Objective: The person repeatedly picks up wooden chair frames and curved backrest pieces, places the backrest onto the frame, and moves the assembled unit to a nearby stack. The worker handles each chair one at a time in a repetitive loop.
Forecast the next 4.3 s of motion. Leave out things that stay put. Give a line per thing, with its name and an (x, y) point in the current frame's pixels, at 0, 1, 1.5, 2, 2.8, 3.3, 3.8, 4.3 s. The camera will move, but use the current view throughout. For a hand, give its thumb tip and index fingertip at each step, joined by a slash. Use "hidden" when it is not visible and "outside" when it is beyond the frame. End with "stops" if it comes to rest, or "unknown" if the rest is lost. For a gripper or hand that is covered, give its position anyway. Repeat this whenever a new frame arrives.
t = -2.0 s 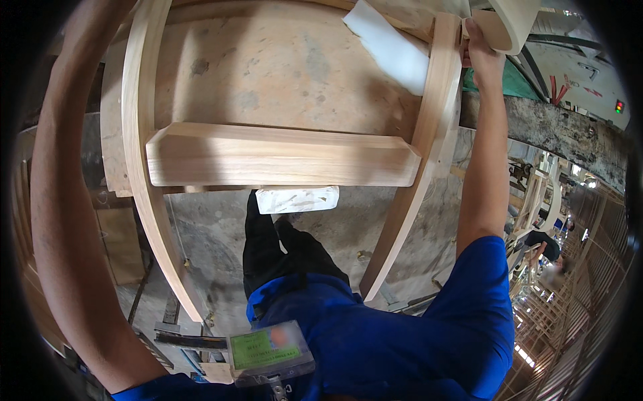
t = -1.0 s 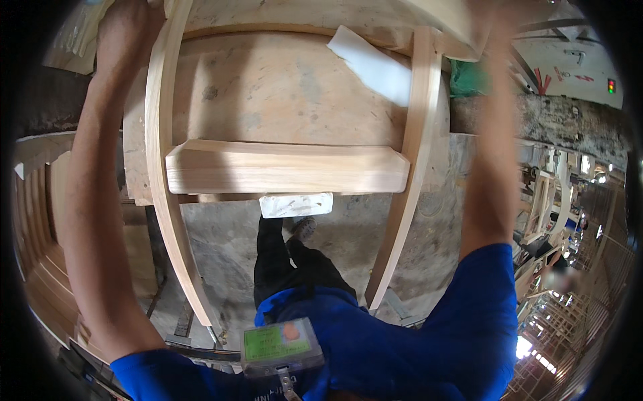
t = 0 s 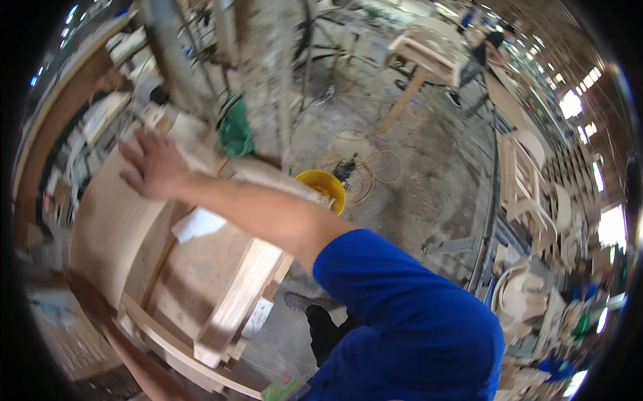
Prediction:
wooden chair frame with curved backrest attached: (201, 271) (203, 278) (172, 263) (138, 237) (143, 231) stops
left hand: (70, 273)/(64, 263) (261, 391)/(274, 384) (220, 377)/(236, 374) (183, 357)/(194, 352) (185, 357)/(198, 352) stops
right hand: (127, 177)/(127, 140) (348, 248)/(348, 245) (316, 238)/(319, 236) (271, 223)/(276, 214) (271, 216)/(275, 210) stops

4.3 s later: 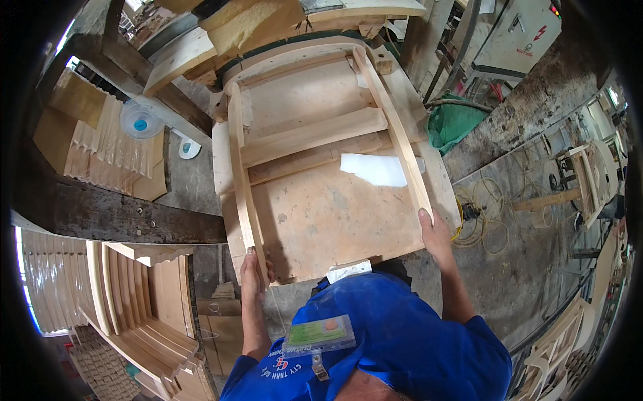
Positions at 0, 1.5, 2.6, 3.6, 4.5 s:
right hand: (423, 212)/(425, 210) (419, 212)/(411, 215) (419, 213)/(414, 222) stops

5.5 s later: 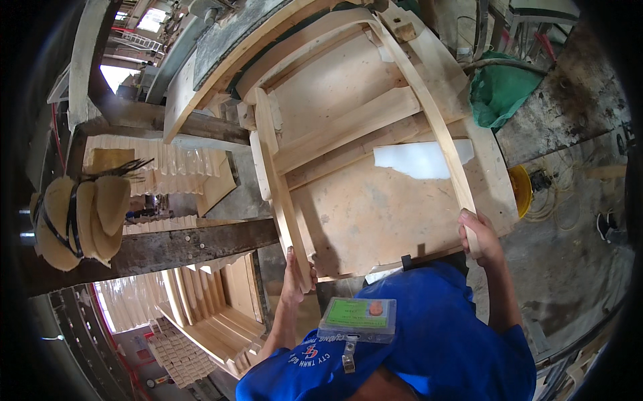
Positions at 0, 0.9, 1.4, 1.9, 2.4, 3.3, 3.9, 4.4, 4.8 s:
wooden chair frame with curved backrest attached: (347, 128) (345, 136) (346, 152) (356, 168) (360, 178) (403, 269) (537, 312) hidden hidden
left hand: (287, 250)/(310, 265) (291, 254)/(314, 265) (275, 247)/(292, 247) (274, 183)/(289, 189) (293, 183)/(297, 194) (327, 306)/(324, 292) (441, 299)/(443, 283) unknown
right hand: (464, 212)/(462, 221) (467, 217)/(463, 227) (477, 247)/(470, 258) (486, 275)/(478, 283) (475, 235)/(477, 232) (488, 335)/(501, 323) (523, 363)/(530, 358) (550, 387)/(551, 386) unknown

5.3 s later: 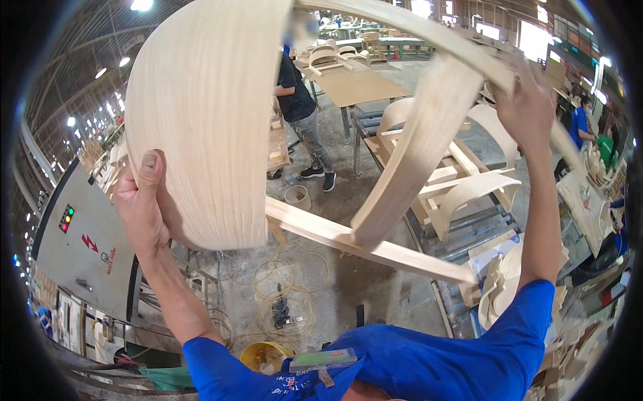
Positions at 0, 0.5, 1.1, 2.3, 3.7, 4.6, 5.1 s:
wooden chair frame with curved backrest attached: (362, 150) (327, 173) (253, 137) (226, 136) hidden hidden hidden
left hand: (149, 155)/(157, 146) (200, 151)/(203, 157) (275, 214)/(269, 216) (208, 191)/(203, 193) (352, 345)/(359, 352) outside outside
right hand: (501, 84)/(518, 58) (352, 178)/(359, 168) (265, 124)/(272, 126) (249, 148)/(251, 152) (285, 306)/(286, 307) (301, 399)/(303, 396) outside

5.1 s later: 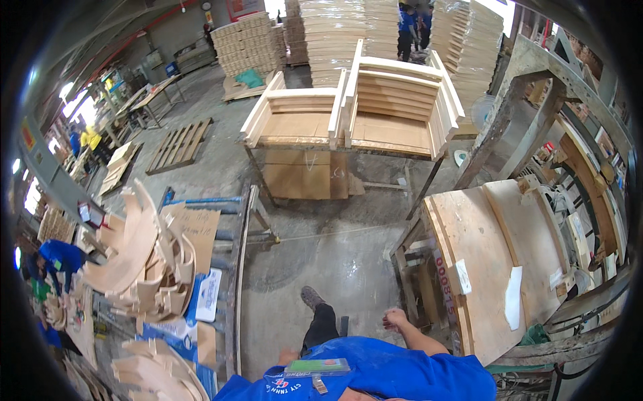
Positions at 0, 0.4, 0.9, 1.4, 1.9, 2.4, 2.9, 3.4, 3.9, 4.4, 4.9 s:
H-shaped wooden chair frame: (299, 95) (299, 95) (299, 95) (300, 92) (307, 97) (300, 97) (285, 82) (340, 121) (396, 249) (470, 250) (477, 270)
left hand: (305, 351)/(300, 354) (270, 264)/(270, 270) (265, 201)/(267, 202) (240, 133)/(239, 133) (266, 119)/(258, 121) (254, 125)/(255, 125) (232, 118)/(231, 118) (273, 131)/(273, 126) (344, 199)/(343, 194) (413, 218)/(407, 213) (421, 236)/(416, 228)
right hand: (382, 313)/(382, 313) (354, 239)/(353, 244) (324, 138)/(336, 129) (323, 131)/(339, 120) (342, 126)/(351, 127) (338, 126)/(347, 127) (322, 110)/(332, 103) (385, 191)/(396, 196) (359, 334)/(360, 345) (445, 334)/(444, 346) (456, 342)/(457, 352)

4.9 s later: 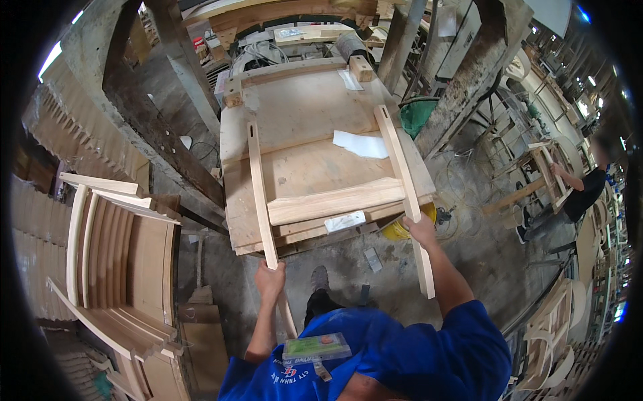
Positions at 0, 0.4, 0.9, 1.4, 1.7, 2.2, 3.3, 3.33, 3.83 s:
H-shaped wooden chair frame: (337, 202) (359, 203) (420, 233) (455, 248) stops
curved wooden backrest panel: hidden hidden (494, 383) (494, 383) (491, 381) outside (541, 271) (541, 263) (488, 168)
left hand: (282, 262)/(271, 264) (283, 266)/(268, 264) (397, 224)/(390, 210) (456, 276)/(457, 270) (436, 275)/(436, 269) (470, 286)/(475, 281) (555, 196)/(569, 193) (547, 191)/(562, 186) (367, 154)/(377, 125)
right hand: (403, 217)/(410, 212) (407, 232)/(414, 227) (455, 317)/(456, 317) (488, 379)/(482, 380) (503, 380)/(497, 383) outside (533, 333)/(547, 315) (528, 334)/(544, 313) (506, 228)/(504, 225)

